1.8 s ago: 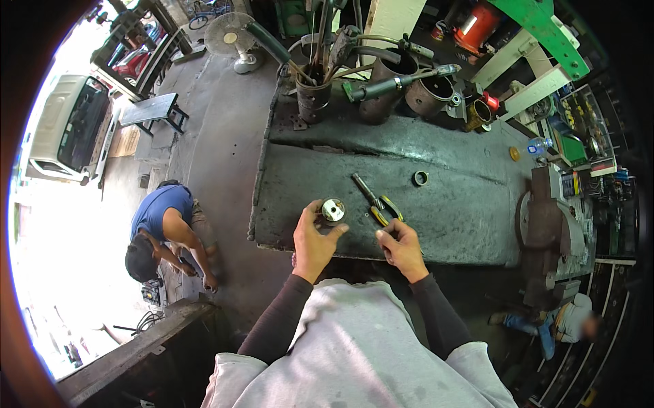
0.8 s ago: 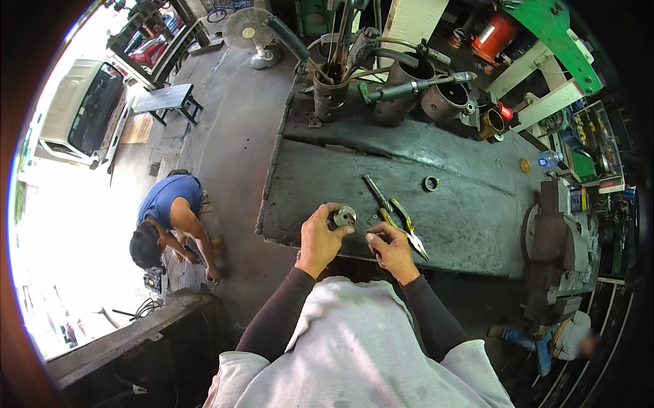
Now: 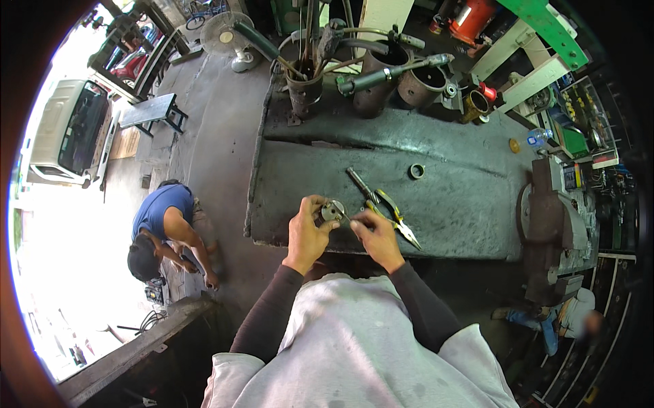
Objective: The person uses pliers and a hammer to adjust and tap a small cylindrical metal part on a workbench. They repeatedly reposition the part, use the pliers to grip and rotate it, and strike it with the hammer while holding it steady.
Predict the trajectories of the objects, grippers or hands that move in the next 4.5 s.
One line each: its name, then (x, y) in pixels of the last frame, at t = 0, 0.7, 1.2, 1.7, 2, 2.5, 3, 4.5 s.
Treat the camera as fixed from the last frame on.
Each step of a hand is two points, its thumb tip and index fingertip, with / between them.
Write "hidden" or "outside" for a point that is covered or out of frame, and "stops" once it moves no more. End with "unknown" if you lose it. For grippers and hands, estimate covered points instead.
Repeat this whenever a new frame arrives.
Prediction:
right hand: (354, 226)/(354, 225) (354, 229)/(354, 228) (352, 227)/(354, 224) (353, 226)/(355, 222) (352, 227)/(352, 224) (354, 223)/(352, 211) (356, 230)/(352, 221) (355, 229)/(352, 219)

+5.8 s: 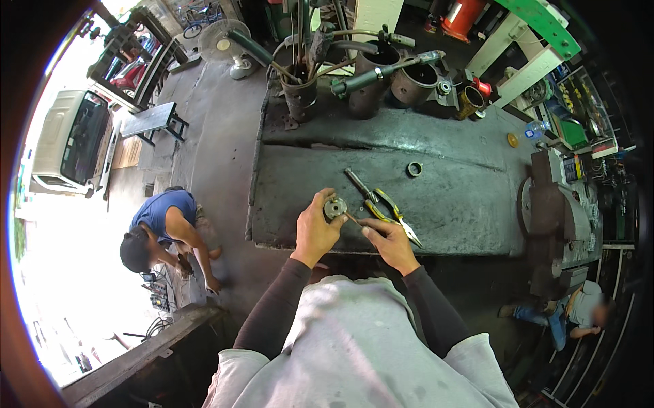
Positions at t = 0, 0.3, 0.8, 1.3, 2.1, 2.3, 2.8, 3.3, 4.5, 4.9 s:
small metal cylinder with holes: (334, 207) (335, 203) (335, 204) (334, 203) (373, 217) (384, 226) (387, 235) (409, 267) (380, 238) (378, 237)
orange hacksaw blade: (362, 225) (358, 219) (357, 220) (369, 206) (444, 218) stops
left hand: (344, 218)/(331, 191) (344, 213)/(332, 189) (344, 211)/(331, 188) (346, 215)/(331, 189) (375, 229)/(377, 201) (383, 238)/(388, 209) (387, 247)/(395, 218) (404, 282)/(420, 240) (375, 252)/(387, 219) (369, 250)/(381, 220)
right hand: (358, 225)/(354, 218) (358, 224)/(356, 215) (356, 221)/(356, 211) (365, 211)/(364, 202) (407, 233)/(383, 215) (405, 235)/(377, 227) (409, 241)/(383, 234) (422, 240)/(433, 253) (384, 276)/(374, 250) (381, 267)/(382, 259)

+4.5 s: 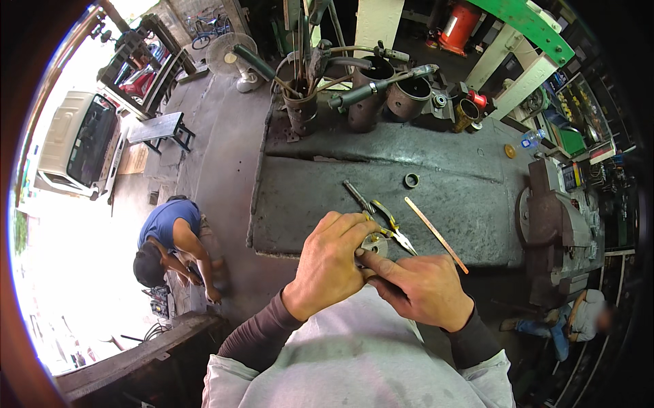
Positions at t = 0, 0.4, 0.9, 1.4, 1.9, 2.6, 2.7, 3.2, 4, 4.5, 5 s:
small metal cylinder with holes: (373, 248) (373, 248) (343, 224) hidden hidden hidden hidden hidden (356, 221) stops
orange hacksaw blade: (437, 234) (437, 234) (437, 234) (437, 234) (437, 234) (437, 234) (437, 234) (437, 234) (437, 234) (422, 226) (418, 222)
dark piece of sandpaper: hidden hidden hidden hidden hidden hidden hidden hidden (403, 237) (378, 247) (377, 241)
left hand: (368, 262)/(379, 229) (363, 260)/(374, 231) (350, 239)/(340, 213) (345, 239)/(322, 215) (336, 240)/(325, 234) (347, 227)/(332, 218) (345, 227)/(329, 218) (346, 236)/(327, 226) (338, 253)/(325, 243) (388, 242)/(382, 239) (385, 241)/(380, 232)
right hand: (376, 285)/(366, 259) (374, 277)/(374, 269) (439, 238)/(439, 225) (556, 121)/(551, 113) (558, 29)/(555, 24) (502, 2)/(500, 1) (500, 4)/(500, 4) outside (407, 245)/(404, 235) (416, 229)/(415, 219) (418, 221)/(419, 214)

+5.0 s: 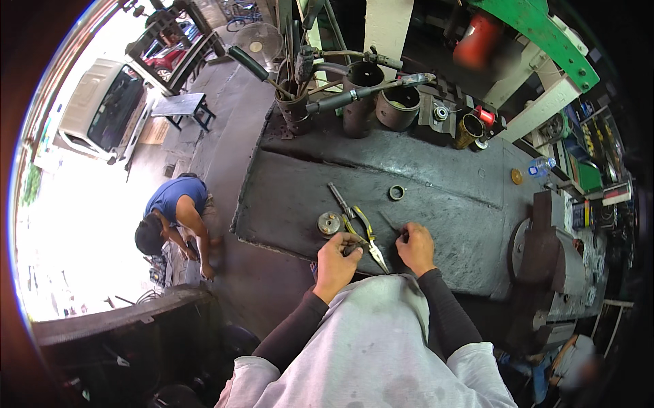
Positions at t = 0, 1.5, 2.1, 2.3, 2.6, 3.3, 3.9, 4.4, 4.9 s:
orange hacksaw blade: (402, 236) (390, 264) (392, 268) (383, 277) (383, 277) (376, 278) (372, 270) (379, 277) hidden
dark piece of sandpaper: (350, 248) (368, 261) (367, 268) (356, 269) (360, 267) (344, 263) (341, 262) (349, 261) (354, 257)
left hand: (359, 249)/(356, 239) (366, 262)/(364, 258) (352, 272)/(358, 262) (348, 261)/(352, 252) (352, 258)/(357, 255) (350, 265)/(351, 257) (337, 250)/(343, 242) (342, 246)/(350, 248) (352, 246)/(356, 246)
right hand: (401, 235)/(404, 227) (379, 275)/(391, 270) (385, 269)/(391, 267) (375, 279)/(378, 271) (374, 281)/(376, 274) (367, 270)/(372, 260) (364, 264)/(362, 264) (352, 269)/(361, 259) (361, 268)/(362, 268)

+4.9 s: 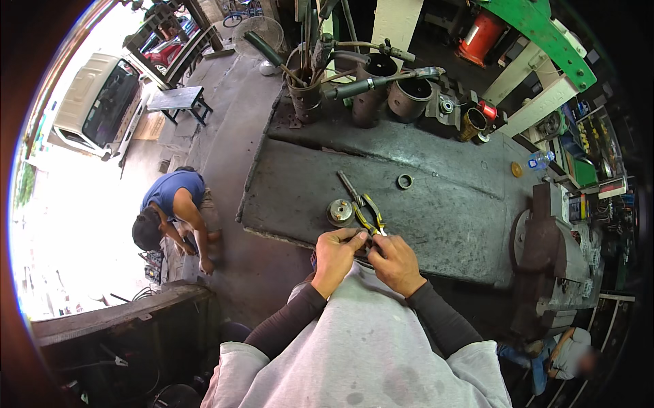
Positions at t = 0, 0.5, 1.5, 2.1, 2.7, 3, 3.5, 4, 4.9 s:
orange hacksaw blade: hidden hidden (397, 258) (401, 258) (411, 258) (416, 258) (428, 258) (399, 261) (400, 254)
dark piece of sandpaper: (366, 244) (371, 243) (371, 236) (371, 233) (374, 235) (379, 241) (374, 257) (381, 226) (376, 224)
left hand: (363, 233)/(367, 233) (365, 235)/(367, 230) (364, 230)/(367, 226) (369, 230)/(370, 226) (369, 233)/(369, 227) (370, 238)/(372, 230) (366, 264)/(369, 240) (382, 223)/(382, 218) (371, 214)/(371, 213)
right hand: (373, 254)/(374, 255) (370, 245)/(381, 241) (379, 245)/(382, 233) (378, 245)/(380, 233) (380, 246)/(387, 241) (389, 248)/(395, 236) (393, 258)/(393, 243) (389, 247)/(384, 241) (387, 250)/(395, 232)

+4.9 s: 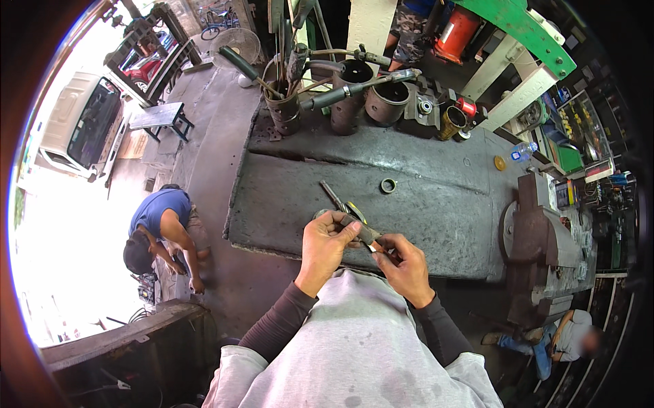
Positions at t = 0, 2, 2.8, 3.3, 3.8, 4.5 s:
orange hacksaw blade: (388, 259) (402, 273) hidden hidden hidden hidden
dark piece of sandpaper: (362, 232) (359, 254) (339, 226) stops
left hand: (356, 222)/(356, 221) (353, 248)/(354, 245) (335, 237)/(325, 212) stops
right hand: (375, 256)/(381, 238) (368, 257)/(367, 255) (349, 231)/(351, 239) (348, 232)/(355, 236) stops

